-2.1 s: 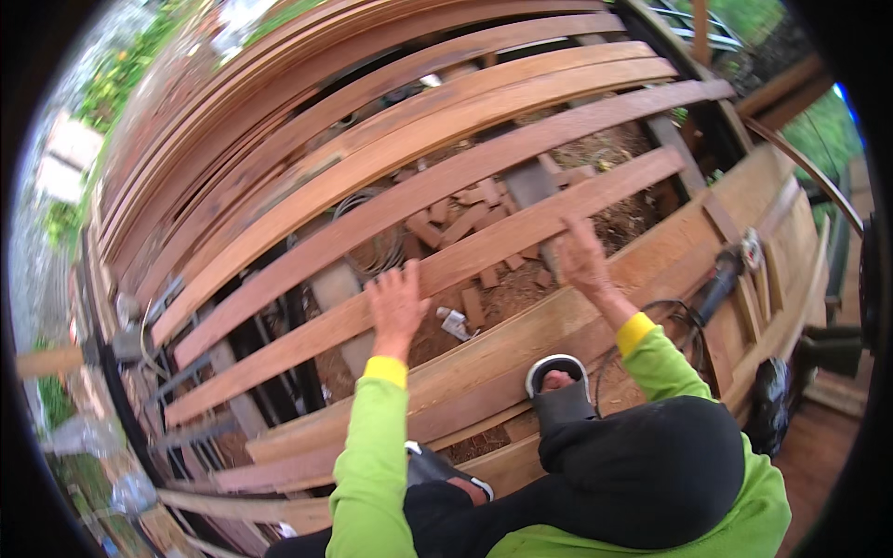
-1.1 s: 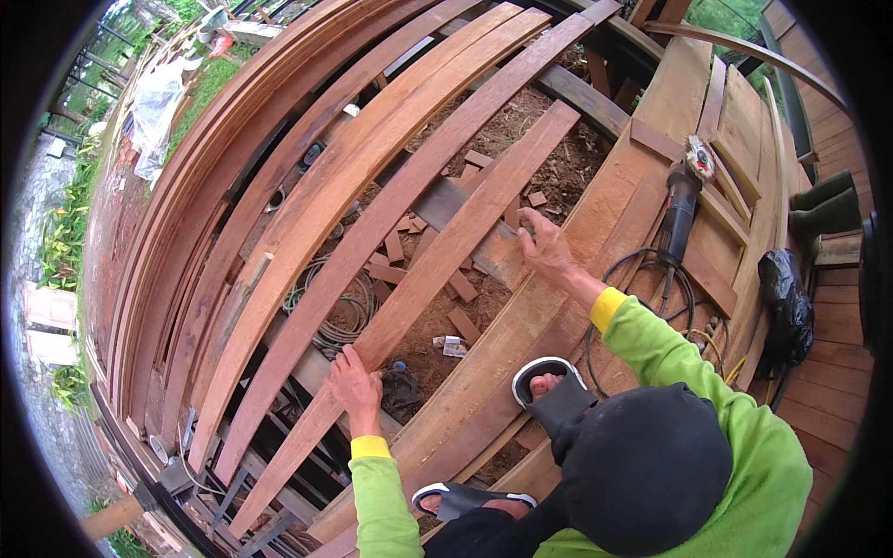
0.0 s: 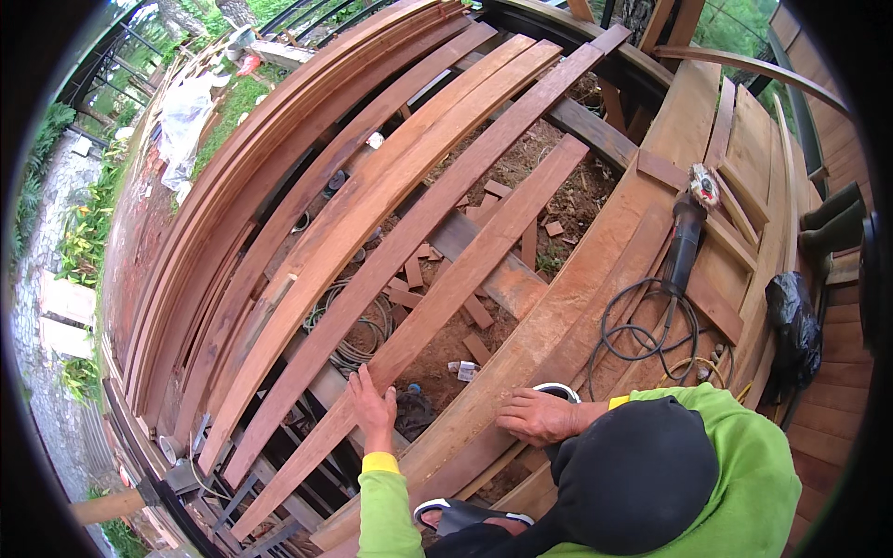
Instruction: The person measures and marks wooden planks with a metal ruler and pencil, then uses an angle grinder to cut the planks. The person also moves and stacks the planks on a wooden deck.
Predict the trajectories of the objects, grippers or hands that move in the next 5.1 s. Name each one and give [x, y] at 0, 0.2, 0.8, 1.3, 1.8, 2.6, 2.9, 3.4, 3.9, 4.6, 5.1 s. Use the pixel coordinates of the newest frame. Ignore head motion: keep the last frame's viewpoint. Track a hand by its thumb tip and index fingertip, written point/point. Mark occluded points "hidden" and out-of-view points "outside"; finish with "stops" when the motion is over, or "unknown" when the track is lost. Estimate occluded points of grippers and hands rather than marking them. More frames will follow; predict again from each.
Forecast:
left hand: [390, 391]/[361, 365] [374, 387]/[344, 365] [242, 441]/[225, 413] [347, 483]/[336, 459] [355, 481]/[344, 458] [355, 481]/[344, 458] [356, 481]/[345, 458] [357, 482]/[346, 458] [361, 481]/[351, 458] [369, 477]/[359, 452] [370, 475]/[360, 451]

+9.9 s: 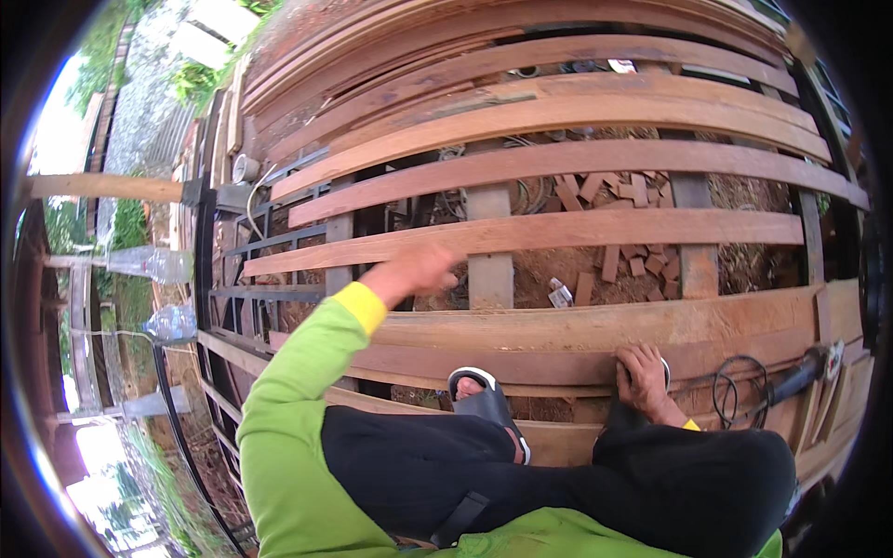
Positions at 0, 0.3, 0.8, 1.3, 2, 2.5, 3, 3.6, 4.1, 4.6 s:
left hand: [445, 282]/[454, 257] [387, 174]/[414, 162] [450, 151]/[462, 132] [655, 63]/[666, 38] [636, 259]/[645, 212] [632, 260]/[642, 222] [634, 267]/[645, 228] [638, 269]/[643, 225] [629, 265]/[635, 226] [633, 277]/[640, 226]
right hand: [622, 366]/[619, 353] [649, 315]/[647, 304] [665, 265]/[663, 265] [733, 149]/[731, 156] [764, 148]/[766, 166] [647, 372]/[641, 378] [671, 290]/[654, 311] [617, 237]/[625, 252] [603, 218]/[607, 229] [624, 233]/[623, 240]

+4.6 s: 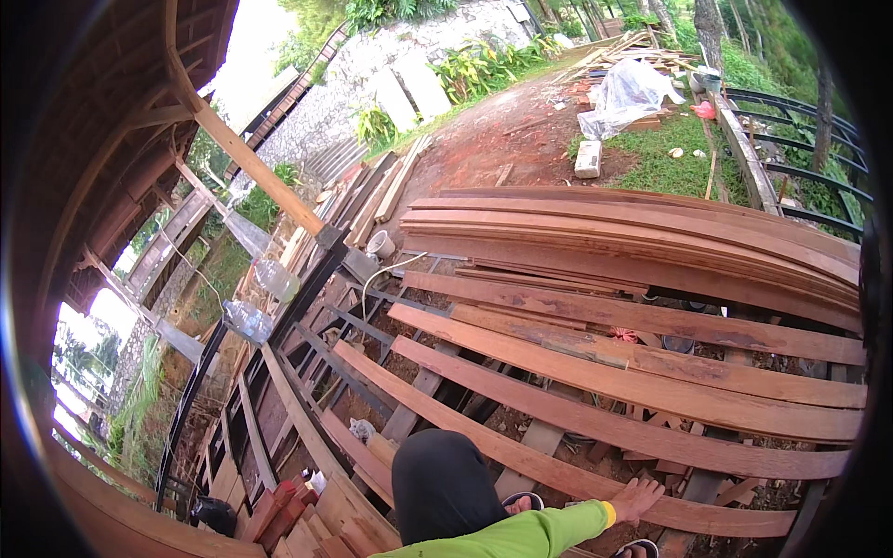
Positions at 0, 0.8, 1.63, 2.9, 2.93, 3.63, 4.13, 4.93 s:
left hand: [633, 522]/[663, 485] [626, 507]/[648, 485] [623, 502]/[647, 482] outside/[705, 554] outside outside outside outside

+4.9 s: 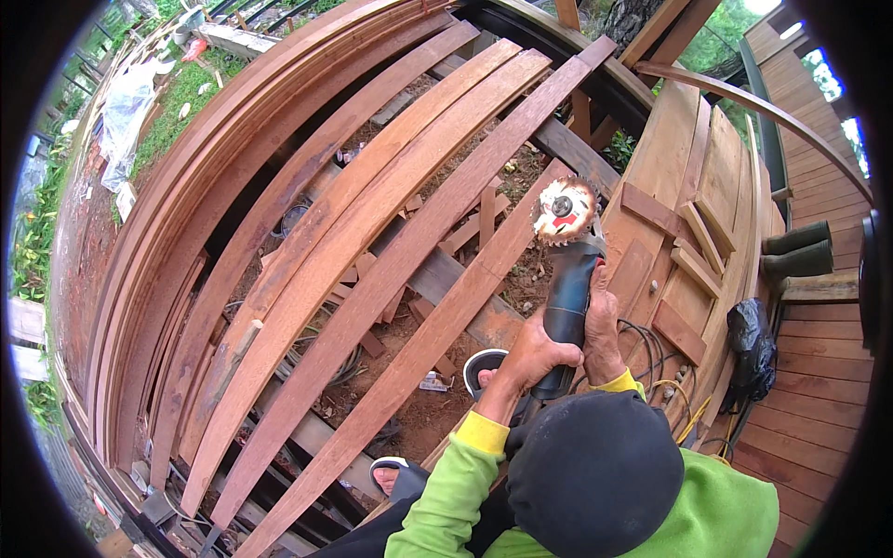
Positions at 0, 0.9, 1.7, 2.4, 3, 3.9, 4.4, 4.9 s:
angle grinder: [569, 279] [572, 283] [591, 243] [567, 272] [561, 274] stops
shorter reddish-brown wooden plank: [412, 363] [412, 363] [412, 363] [423, 351] stops
left hand: [580, 355]/[575, 315] [586, 354]/[570, 313] [448, 345]/[413, 315] [447, 360]/[418, 323] stops
right hand: [602, 265]/[567, 281] [583, 271]/[564, 281] [580, 262]/[598, 241] [573, 293]/[585, 264] [568, 297]/[581, 267] stops

